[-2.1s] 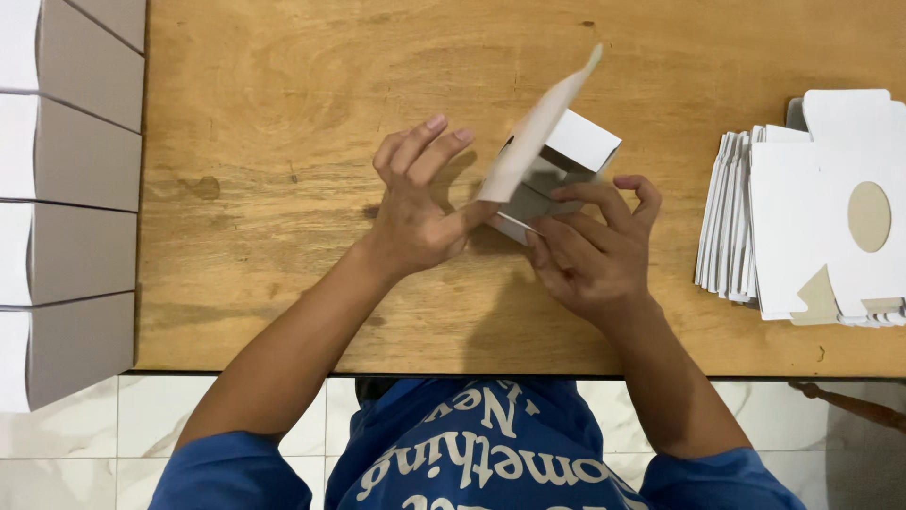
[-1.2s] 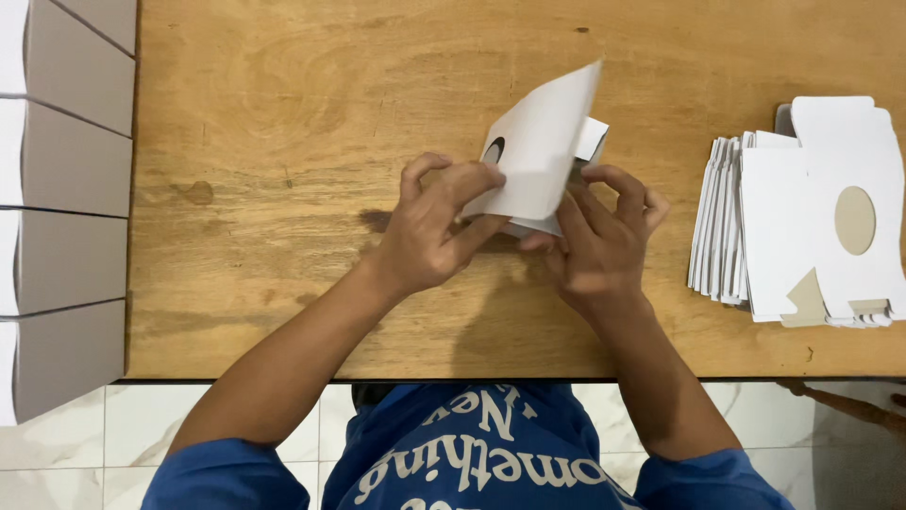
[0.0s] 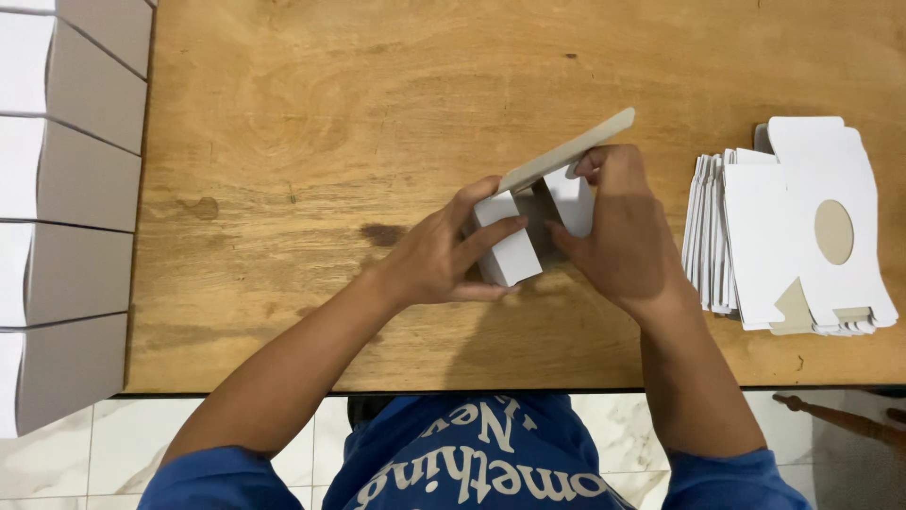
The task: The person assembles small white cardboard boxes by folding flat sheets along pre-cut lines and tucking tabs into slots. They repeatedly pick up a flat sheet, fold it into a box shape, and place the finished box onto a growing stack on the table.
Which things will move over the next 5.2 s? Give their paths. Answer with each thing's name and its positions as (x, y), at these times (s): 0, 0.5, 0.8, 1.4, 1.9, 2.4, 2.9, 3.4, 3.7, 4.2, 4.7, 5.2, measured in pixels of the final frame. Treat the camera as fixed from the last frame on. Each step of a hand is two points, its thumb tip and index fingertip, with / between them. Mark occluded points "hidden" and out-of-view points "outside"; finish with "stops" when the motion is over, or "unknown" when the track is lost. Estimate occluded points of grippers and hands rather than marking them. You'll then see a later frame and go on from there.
white cardboard box with oval window: (538, 220) (516, 187) (515, 182) (514, 198) (512, 200) (510, 193) (509, 188) (510, 188) (516, 195) (520, 196) (524, 194) (531, 199)
left hand: (515, 285)/(519, 223) (492, 248)/(486, 185) (484, 239)/(473, 172) (479, 243)/(477, 176) (481, 242)/(485, 188) (490, 277)/(494, 189) (491, 232)/(498, 229) (485, 236)/(493, 197) (497, 250)/(488, 167) (498, 253)/(481, 163) (494, 252)/(483, 169) (507, 255)/(518, 216)
right hand: (556, 228)/(584, 171) (539, 205)/(558, 179) (542, 199)/(592, 161) (549, 228)/(540, 190) (517, 261)/(534, 214) (507, 237)/(509, 214) (513, 227)/(508, 215) (530, 227)/(528, 205) (533, 234)/(539, 198) (533, 246)/(533, 218) (540, 231)/(537, 225) (542, 254)/(537, 244)

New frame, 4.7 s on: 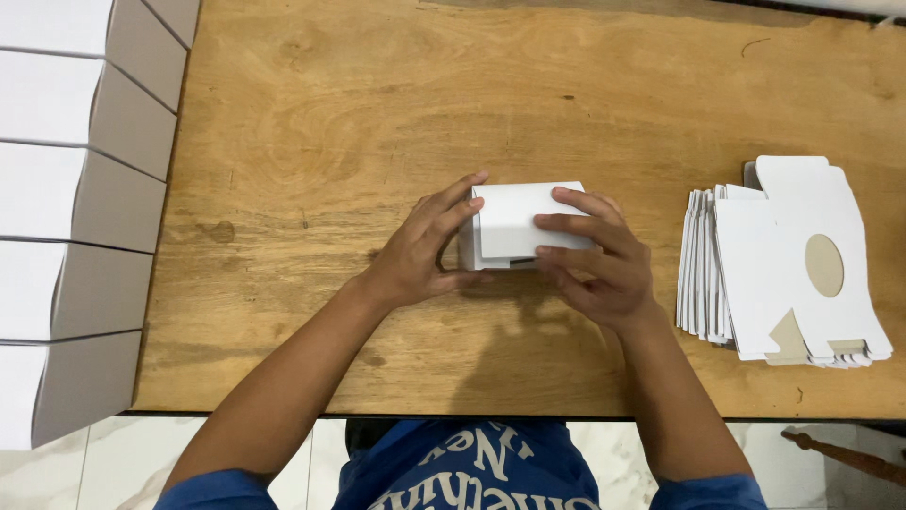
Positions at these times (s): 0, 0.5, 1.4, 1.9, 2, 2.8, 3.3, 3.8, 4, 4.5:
white cardboard box with oval window: (524, 225) (530, 230) (517, 204) (507, 213) (504, 216) (507, 214) (502, 212) (501, 204) (501, 202) (497, 196)
left hand: (495, 280)/(486, 202) (507, 283)/(518, 246) (498, 271)/(508, 251) (463, 247)/(493, 241) (479, 246)/(494, 236) (479, 242)/(481, 240) (482, 240)/(483, 244) (467, 232)/(478, 226) (469, 232)/(476, 225) (469, 233)/(462, 194)
right hand: (539, 260)/(536, 254) (540, 282)/(536, 273) (559, 222)/(546, 218) (530, 259)/(528, 214) (538, 254)/(522, 227) (506, 254)/(508, 241) (513, 248)/(510, 235) (519, 244)/(521, 214) (515, 242)/(530, 200) (509, 239)/(531, 190)

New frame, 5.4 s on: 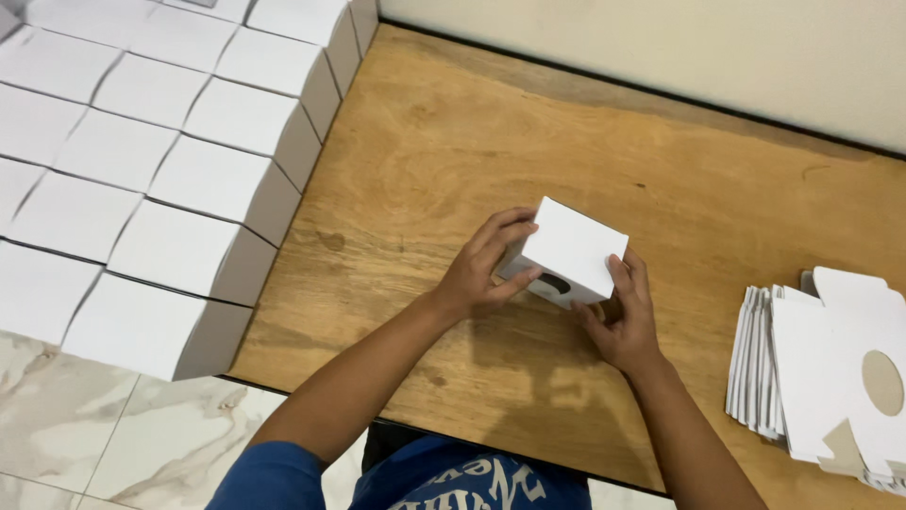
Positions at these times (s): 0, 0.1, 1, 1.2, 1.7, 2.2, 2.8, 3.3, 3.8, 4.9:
white cardboard box with oval window: (566, 255) (564, 245) outside outside outside outside outside outside stops
left hand: (542, 272)/(539, 225) (535, 263)/(529, 216) (314, 3)/outside outside outside outside outside outside (512, 58)/(457, 13) (809, 419)/(815, 377)
right hand: (574, 307)/(610, 254) (571, 302)/(608, 248) (349, 44)/outside (331, 27)/outside (291, 18)/outside outside (277, 16)/outside (251, 13)/outside (445, 93)/(465, 34) (787, 412)/(809, 369)

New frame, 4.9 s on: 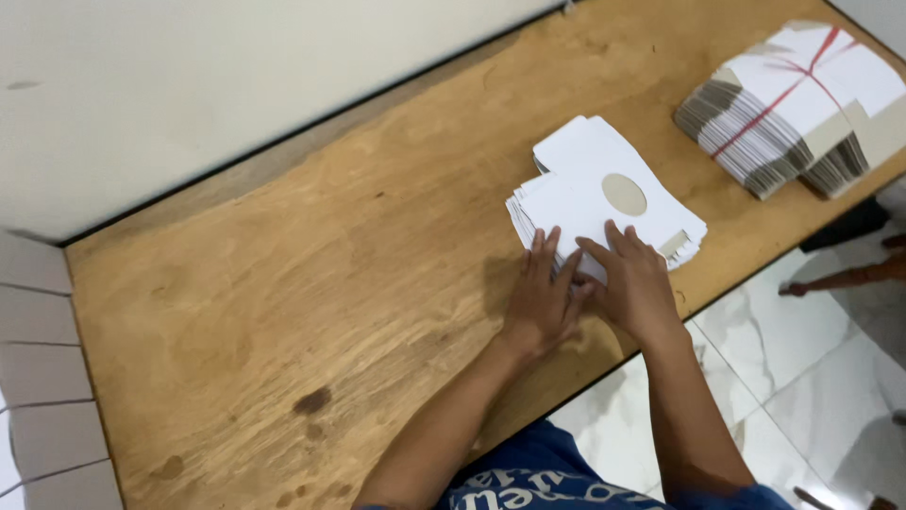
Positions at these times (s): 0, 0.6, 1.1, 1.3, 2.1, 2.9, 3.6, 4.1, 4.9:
white die-cut box blank with oval window: (602, 198) (606, 207) (571, 181) (447, 230) (313, 219) (337, 208) (313, 238) (317, 311) (301, 287)
left hand: (592, 289)/(580, 251) (581, 286)/(554, 238) (521, 278)/(511, 250) (334, 258)/(354, 241) (241, 275)/(187, 238) (216, 319)/(97, 281) (64, 299)/(72, 307) (199, 290)/(200, 309) (127, 284)/(131, 280)
right hand: (589, 285)/(579, 243) (614, 256)/(600, 245) (677, 162)/(675, 110) (564, 198)/(517, 96) (286, 274)/(278, 112) (303, 297)/(268, 190) (308, 209)/(374, 236) (249, 304)/(273, 297) (299, 303)/(370, 309)

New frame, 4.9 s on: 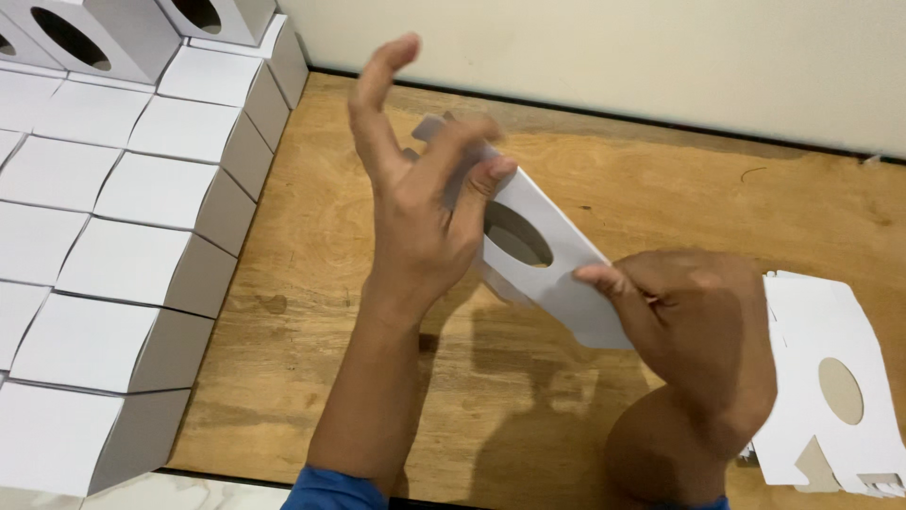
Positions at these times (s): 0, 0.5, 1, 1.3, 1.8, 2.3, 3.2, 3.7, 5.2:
white die-cut box blank with oval window: (531, 244) (587, 129) (554, 112) (565, 169) (551, 277) (540, 272) (536, 260) (529, 295) (526, 378)
left hand: (499, 144)/(502, 143) (502, 163)/(391, 51) (490, 186)/(372, 27) (533, 251)/(473, 74) (513, 366)/(526, 220) (503, 338)/(474, 213) (531, 287)/(480, 185) (540, 246)/(477, 183) (520, 343)/(504, 357)
right hand: (587, 266)/(643, 319) (723, 192)/(738, 275) (619, 199)/(675, 167) (581, 257)/(614, 223) (589, 357)/(630, 256) (603, 292)/(631, 250) (546, 269)/(555, 220) (574, 228)/(544, 214) (545, 340)/(536, 344)

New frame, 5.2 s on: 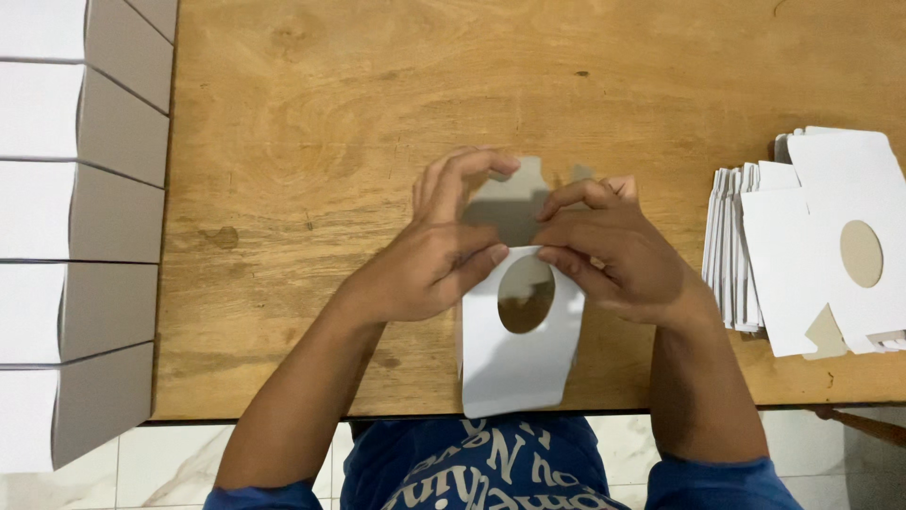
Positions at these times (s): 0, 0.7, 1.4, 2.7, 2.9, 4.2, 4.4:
white die-cut box blank with oval window: (521, 290) (576, 216) (531, 243) (492, 194) (491, 188) (495, 180) (502, 175)
left hand: (511, 252)/(493, 269) (510, 249)/(438, 200) (468, 238)/(427, 177) (523, 260)/(460, 215) (543, 275)/(499, 260) (532, 280)/(505, 283) (505, 270)/(467, 269)
right hand: (540, 244)/(530, 250) (631, 317)/(711, 263) (579, 336)/(529, 246) (569, 258)/(553, 210) (539, 234)/(546, 211) (542, 228)/(546, 214) (596, 225)/(609, 199)

